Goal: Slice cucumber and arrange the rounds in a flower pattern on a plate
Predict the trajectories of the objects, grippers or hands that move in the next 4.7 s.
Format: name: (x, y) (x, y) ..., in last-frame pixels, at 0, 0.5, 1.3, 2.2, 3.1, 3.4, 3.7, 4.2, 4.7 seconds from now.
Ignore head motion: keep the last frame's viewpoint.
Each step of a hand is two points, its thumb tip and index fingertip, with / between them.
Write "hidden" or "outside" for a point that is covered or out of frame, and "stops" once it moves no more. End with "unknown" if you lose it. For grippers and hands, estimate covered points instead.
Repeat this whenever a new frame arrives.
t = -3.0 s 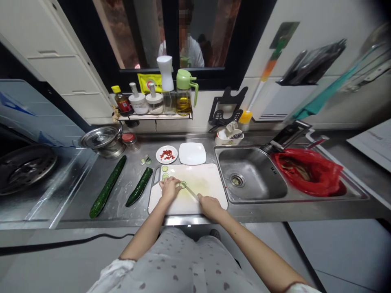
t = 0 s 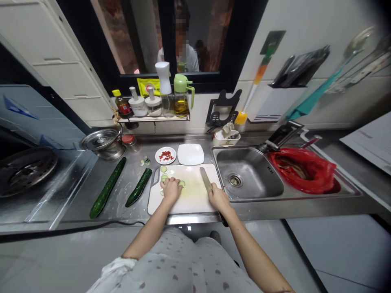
cleaver with black handle: (207, 182) (205, 181) (207, 185) (208, 184) (207, 184) (207, 185) (206, 184) (205, 185) (196, 198)
thin cucumber slice: (182, 184) (182, 184) (163, 193) (162, 194) (162, 194) (162, 194) (162, 194) (162, 194) hidden
thin cucumber slice: (164, 169) (164, 169) (164, 169) (164, 168) (173, 172) (181, 181) stops
left hand: (181, 184)/(181, 182) (180, 183)/(180, 183) (161, 193)/(160, 192) (164, 169)/(161, 169) (170, 172)/(170, 170) (178, 181)/(178, 179) stops
right hand: (212, 190)/(211, 188) (209, 188)/(209, 186) (209, 194)/(212, 183) (212, 194)/(215, 197) (212, 195)/(214, 196) (211, 195)/(214, 196) (211, 195)/(214, 196) (210, 196)/(213, 197) (202, 207)/(205, 208)

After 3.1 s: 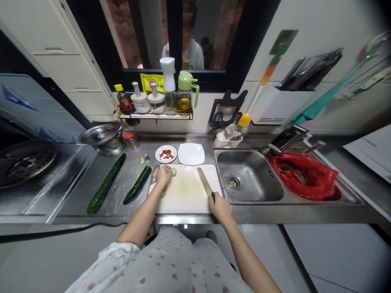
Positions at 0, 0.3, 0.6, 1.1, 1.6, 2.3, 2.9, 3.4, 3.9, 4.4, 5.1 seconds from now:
cleaver with black handle: (206, 186) (207, 186) (206, 185) (205, 186) (195, 199) (194, 199) (195, 198) (193, 196) (192, 195) (193, 193) (195, 190)
thin cucumber slice: (173, 172) (180, 180) stops
left hand: (170, 171)/(170, 169) (177, 180)/(178, 178) (177, 181)/(178, 179) (176, 180)/(177, 180) stops
right hand: (211, 196)/(214, 197) (211, 196)/(213, 197) (210, 196)/(213, 197) (210, 197)/(212, 198) (201, 208)/(204, 210) (202, 209)/(204, 210) (202, 208)/(204, 209) (199, 204)/(201, 205) (199, 204)/(201, 204) (200, 201)/(202, 200) (203, 196)/(203, 195)

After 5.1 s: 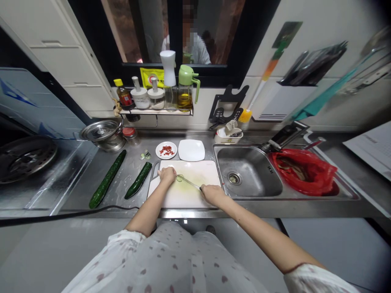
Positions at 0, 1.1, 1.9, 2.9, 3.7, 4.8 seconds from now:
cleaver with black handle: (195, 186) (200, 194) (199, 192) (213, 185) (213, 181) (213, 179)
thin cucumber slice: (180, 177) (181, 177) (175, 181) (162, 193) (163, 189) (163, 186)
left hand: (176, 174)/(175, 174) (178, 176)/(177, 174) (173, 179)/(172, 178) (158, 191)/(159, 189) (161, 190)/(162, 189) (166, 189)/(166, 188)
right hand: (203, 191)/(203, 190) (208, 203)/(210, 203) (206, 201)/(208, 202) (216, 189)/(217, 192) (217, 190)/(221, 191) (205, 155)/(206, 153)

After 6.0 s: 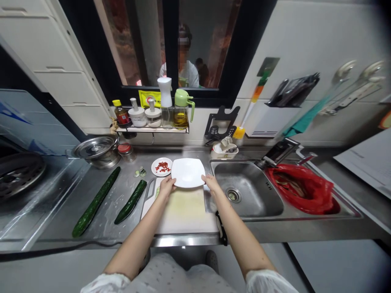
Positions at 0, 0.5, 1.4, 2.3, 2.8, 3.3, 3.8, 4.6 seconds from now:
white square plate: (188, 173) (186, 195) (183, 203) (182, 203) stops
thin cucumber slice: (157, 207) (157, 207) (157, 207) (157, 207) (157, 207) (155, 213) (157, 210) (178, 198)
left hand: (177, 178)/(175, 176) (174, 203)/(171, 202) (171, 212)/(168, 211) (167, 213)/(166, 206) (159, 211)/(156, 207) (155, 216)/(150, 215) (158, 212)/(154, 213) (179, 196)/(174, 194)
right hand: (199, 174)/(205, 180) (198, 195)/(202, 202) (196, 207)/(198, 213) (196, 208)/(200, 210) (197, 208)/(201, 213) (201, 210)/(203, 215) (202, 207)/(203, 211) (180, 194)/(178, 195)

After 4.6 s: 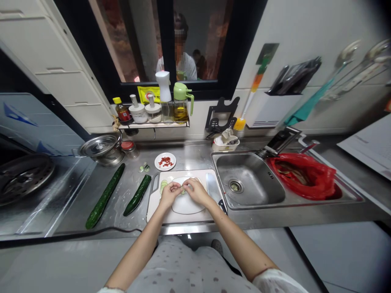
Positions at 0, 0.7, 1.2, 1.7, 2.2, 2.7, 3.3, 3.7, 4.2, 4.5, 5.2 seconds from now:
thin cucumber slice: (183, 190) (183, 183) (185, 183) (186, 181) (184, 182) (185, 180) (185, 179) (185, 179) (185, 179) (186, 179) (186, 184)
left hand: (183, 187)/(179, 186) (182, 179)/(179, 175) (185, 184)/(181, 178) (183, 184)/(183, 178) (182, 184)/(181, 181) (183, 182)/(183, 178) (183, 182)/(184, 177) (184, 182)/(184, 177) (184, 182)/(184, 177) (184, 182)/(184, 177) (173, 190)/(172, 186)
right hand: (184, 185)/(182, 186) (187, 181)/(184, 183) (189, 187)/(187, 187) (190, 186)/(188, 184) (189, 189)/(187, 187) (188, 188)/(187, 187) (188, 188)/(188, 187) (188, 188)/(187, 187) (188, 188)/(187, 187) (188, 187)/(187, 187) (191, 190)/(189, 187)

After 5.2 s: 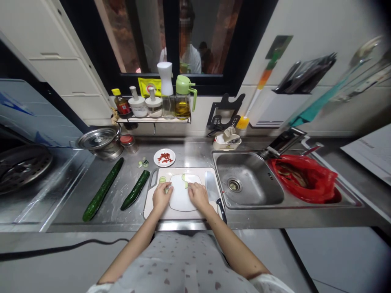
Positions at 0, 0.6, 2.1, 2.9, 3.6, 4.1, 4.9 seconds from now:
thin cucumber slice: (159, 197) (159, 198) (178, 180) (178, 175) (177, 171) (177, 172) (181, 177)
left hand: (171, 187)/(171, 183) (159, 200)/(154, 199) (177, 179)/(174, 176) (174, 171)/(178, 172) (180, 174)/(173, 163) (181, 176)/(176, 165) (182, 179)/(176, 175)
right hand: (190, 187)/(188, 184) (194, 194)/(191, 192) (181, 177)/(180, 174) (183, 172)/(181, 172) (181, 175)/(182, 178) (181, 176)/(183, 179) (186, 178)/(187, 178)

